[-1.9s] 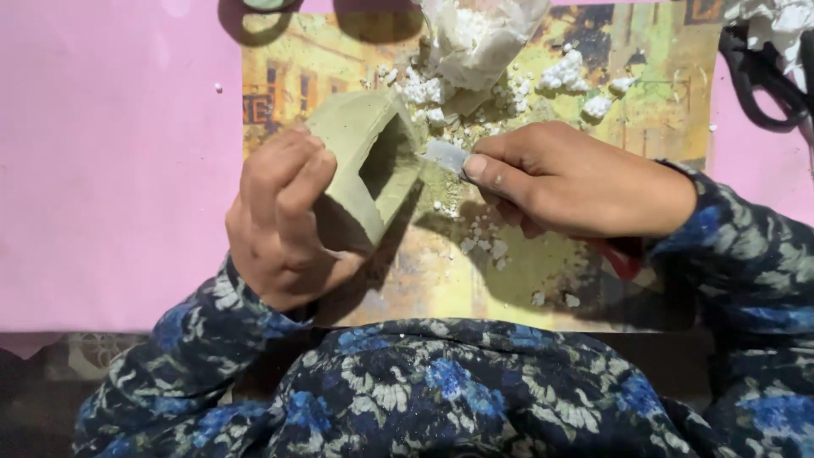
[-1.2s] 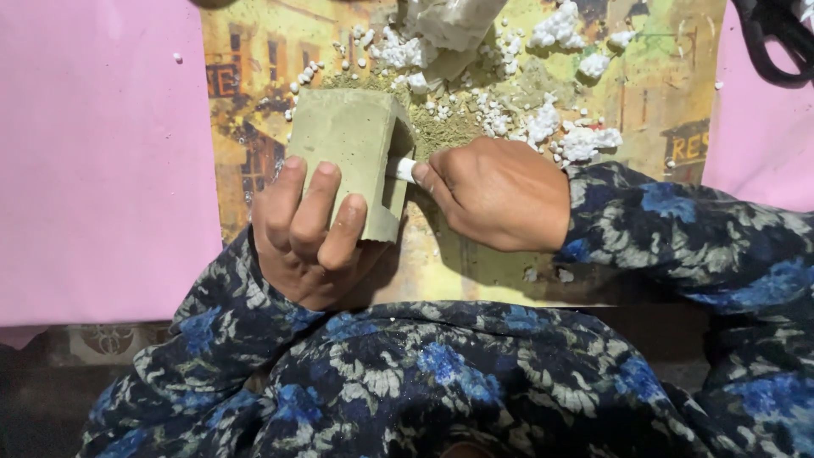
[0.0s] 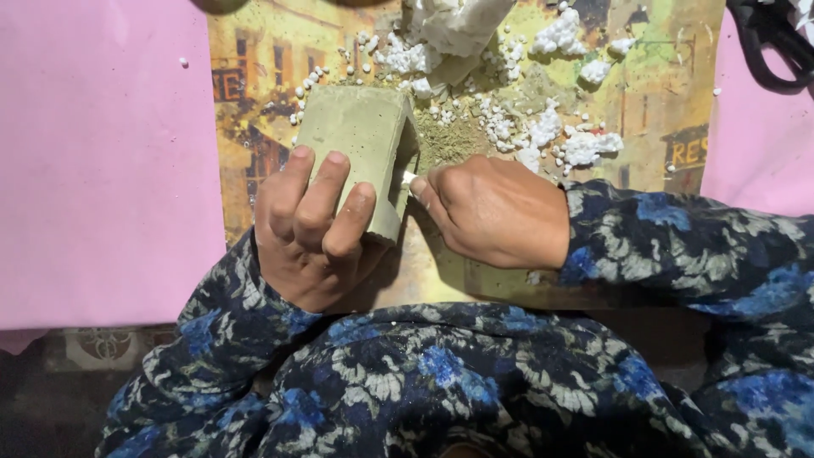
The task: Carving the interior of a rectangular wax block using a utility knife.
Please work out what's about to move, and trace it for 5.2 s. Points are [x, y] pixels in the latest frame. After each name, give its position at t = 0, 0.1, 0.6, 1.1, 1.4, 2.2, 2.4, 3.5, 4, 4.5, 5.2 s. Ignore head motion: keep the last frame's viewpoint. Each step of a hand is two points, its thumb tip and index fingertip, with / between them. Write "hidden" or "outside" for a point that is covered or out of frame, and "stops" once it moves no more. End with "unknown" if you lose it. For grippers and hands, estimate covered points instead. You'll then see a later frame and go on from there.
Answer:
pale green hollow wax block: [356, 159] [358, 163] [360, 164] [360, 160] [358, 159] [360, 161] [358, 160] [362, 159] [360, 159] [367, 182] [325, 169]
red utility knife: [499, 226] [501, 231] [500, 241] [506, 235] [493, 232] [496, 225] [495, 232] [494, 229] [492, 235] [541, 171] [549, 161]
left hand: [372, 214]/[365, 192] [371, 216]/[367, 193] [379, 217]/[372, 199] [382, 213]/[359, 190] [379, 213]/[361, 187] [379, 212]/[361, 188] [373, 213]/[365, 190] [369, 208]/[375, 195] [365, 205]/[370, 195] [380, 232]/[313, 133] [357, 180]/[363, 77]
right hand: [412, 187]/[459, 217] [414, 190]/[459, 223] [414, 193]/[460, 223] [419, 201]/[466, 238] [410, 194]/[456, 226] [416, 184]/[458, 220] [411, 189]/[455, 223] [416, 188]/[457, 215] [411, 191]/[460, 220] [457, 150]/[510, 172] [475, 135]/[512, 149]

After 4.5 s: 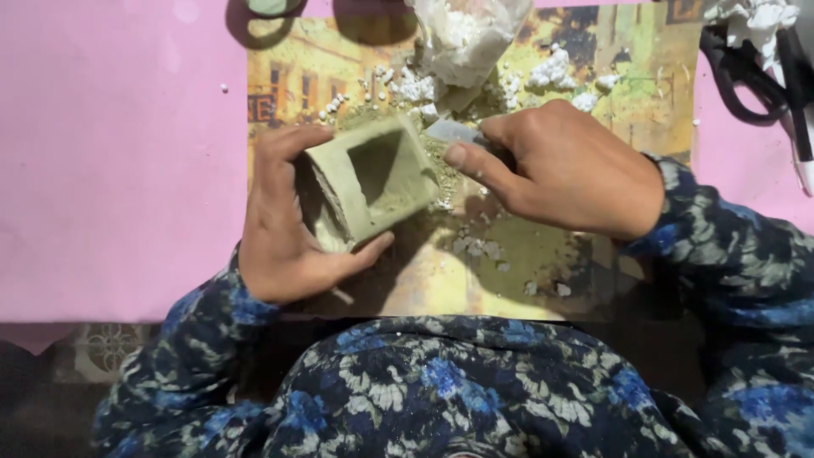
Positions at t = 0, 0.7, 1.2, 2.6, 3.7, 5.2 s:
pale green hollow wax block: [369, 182] [328, 171] [312, 141] [357, 160] [389, 149] [396, 155]
red utility knife: [541, 174] [549, 164] [555, 164] [552, 172] [595, 108] [609, 118]
left hand: [380, 233]/[316, 132] [359, 183]/[368, 85] [364, 132]/[340, 132] [336, 128]/[394, 80] [394, 98]/[435, 58] [420, 102]/[440, 53]
right hand: [457, 152]/[510, 176] [475, 138]/[512, 153] [479, 138]/[518, 156] [476, 139]/[507, 157] [465, 124]/[524, 123] [473, 117]/[529, 129]

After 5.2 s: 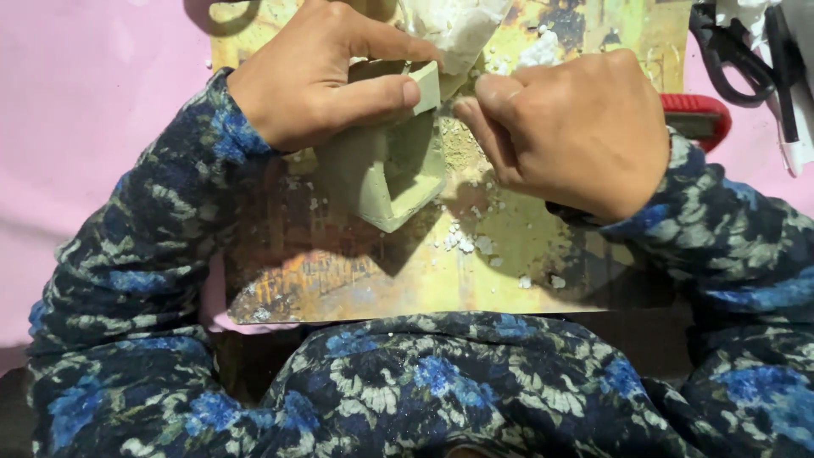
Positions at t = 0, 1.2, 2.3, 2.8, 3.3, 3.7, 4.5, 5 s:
red utility knife: [588, 112] [593, 101] [585, 112] [581, 142] [578, 137] [584, 136] [594, 158] [594, 155]
left hand: [410, 96]/[427, 52] [407, 85]/[418, 50] [416, 90]/[418, 51] [410, 82]/[415, 48] [407, 75]/[413, 42] [410, 83]/[416, 48] [419, 93]/[421, 47] [422, 92]/[424, 49]
right hand: [460, 112]/[513, 125] [457, 100]/[511, 112] [461, 109]/[508, 116] [456, 132]/[499, 152] [456, 150]/[506, 165] [465, 143]/[514, 157] [456, 146]/[510, 170] [456, 135]/[507, 150]

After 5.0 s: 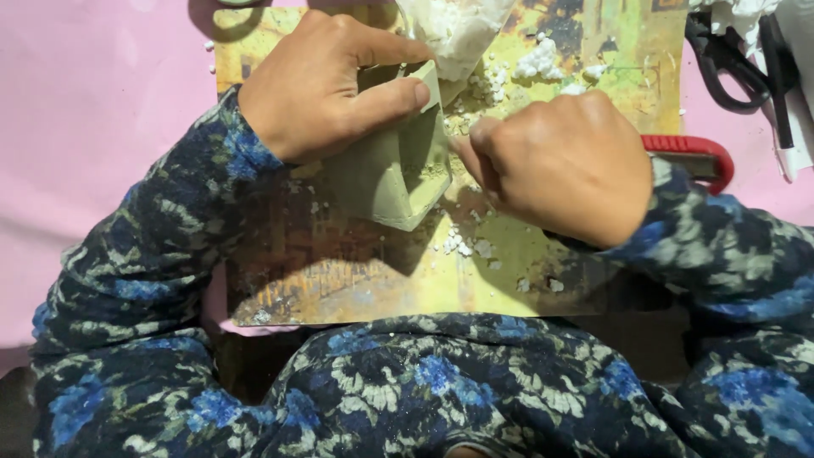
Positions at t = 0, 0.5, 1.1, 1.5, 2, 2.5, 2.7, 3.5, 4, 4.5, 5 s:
pale green hollow wax block: [394, 150] [379, 162] [361, 146] [356, 141] [365, 138] [370, 142] [364, 152] [344, 113] [332, 113] [282, 112] [290, 104]
red utility knife: [591, 155] [608, 149] [611, 151] [605, 145] [585, 148] [589, 150] [590, 152] [592, 144] [589, 145] stops
left hand: [421, 94]/[423, 52] [393, 126]/[426, 75] [346, 91]/[409, 78] [342, 89]/[405, 72] [346, 111]/[402, 67] [365, 135]/[411, 65] [350, 150]/[400, 81] [342, 183]/[366, 180] [316, 183]/[325, 132] [306, 171]/[221, 71] [301, 122]/[267, 33]
right hand: [455, 136]/[506, 150] [471, 146]/[523, 166] [482, 169]/[523, 160] [484, 158]/[522, 147] [480, 140]/[518, 143] [486, 149]/[518, 146] [485, 140]/[525, 147] [487, 127]/[527, 138] [485, 127]/[525, 138] [489, 130]/[528, 137] [481, 134]/[526, 146]

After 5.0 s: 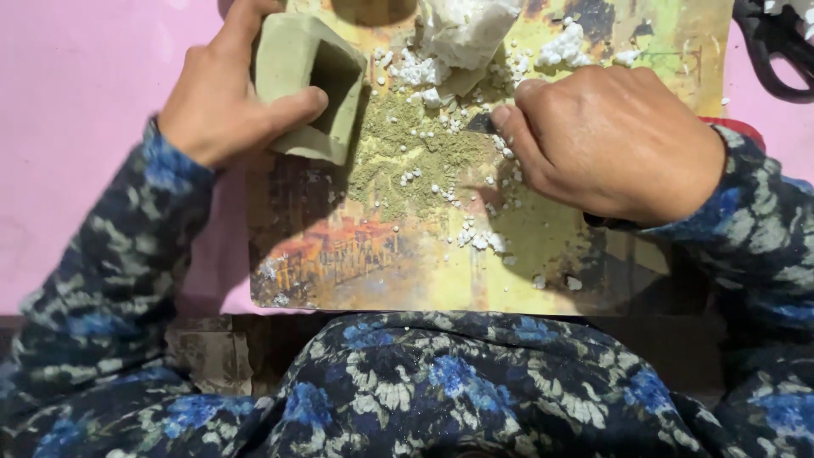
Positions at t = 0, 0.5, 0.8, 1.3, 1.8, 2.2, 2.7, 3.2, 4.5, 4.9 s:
pale green hollow wax block: [309, 89] [372, 152] [383, 146] [390, 124] [416, 136] [427, 132] stops
red utility knife: [617, 134] [606, 136] [604, 138] [602, 138] [601, 144] [603, 131] [601, 130] [600, 127] [604, 134] [585, 129]
left hand: [319, 108]/[286, 16] [363, 178]/[324, 90] [381, 197]/[329, 106] [400, 209]/[327, 56] [424, 225]/[400, 75] [447, 199]/[428, 69] [452, 203]/[446, 70] [451, 195]/[434, 64] [452, 196]/[435, 69] [449, 189]/[427, 51]
right hand: [503, 119]/[552, 132] [505, 121]/[539, 139] [501, 120]/[540, 134] [502, 123]/[544, 139] [499, 141]/[543, 153] [477, 105]/[523, 127] [483, 127]/[513, 142] [470, 113]/[511, 134] [481, 160]/[510, 151] [481, 129]/[504, 125]

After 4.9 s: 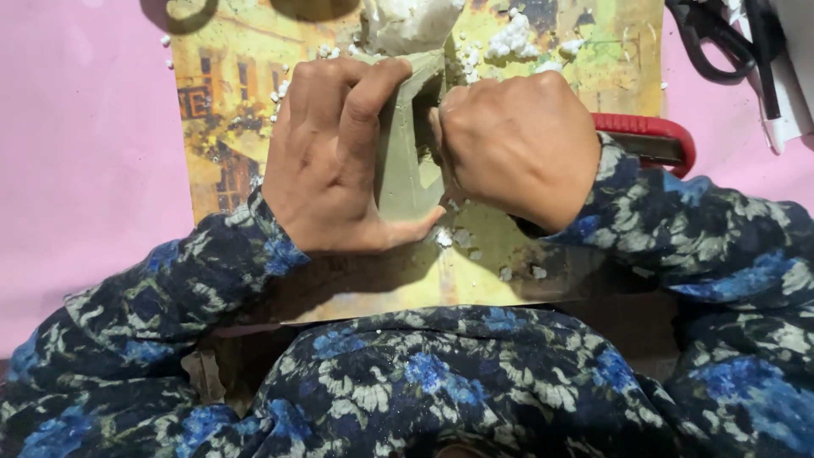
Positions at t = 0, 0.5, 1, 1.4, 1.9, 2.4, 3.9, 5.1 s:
red utility knife: [560, 130] [567, 129] [586, 148] [582, 141] [578, 142] [551, 130] [553, 130] [565, 142]
right hand: [456, 134]/[480, 128] [456, 148]/[486, 142] [461, 161]/[499, 164] [461, 168]/[497, 154] [454, 145]/[496, 151] [440, 128]/[482, 130] [440, 139]/[491, 153] [438, 149]/[493, 165]

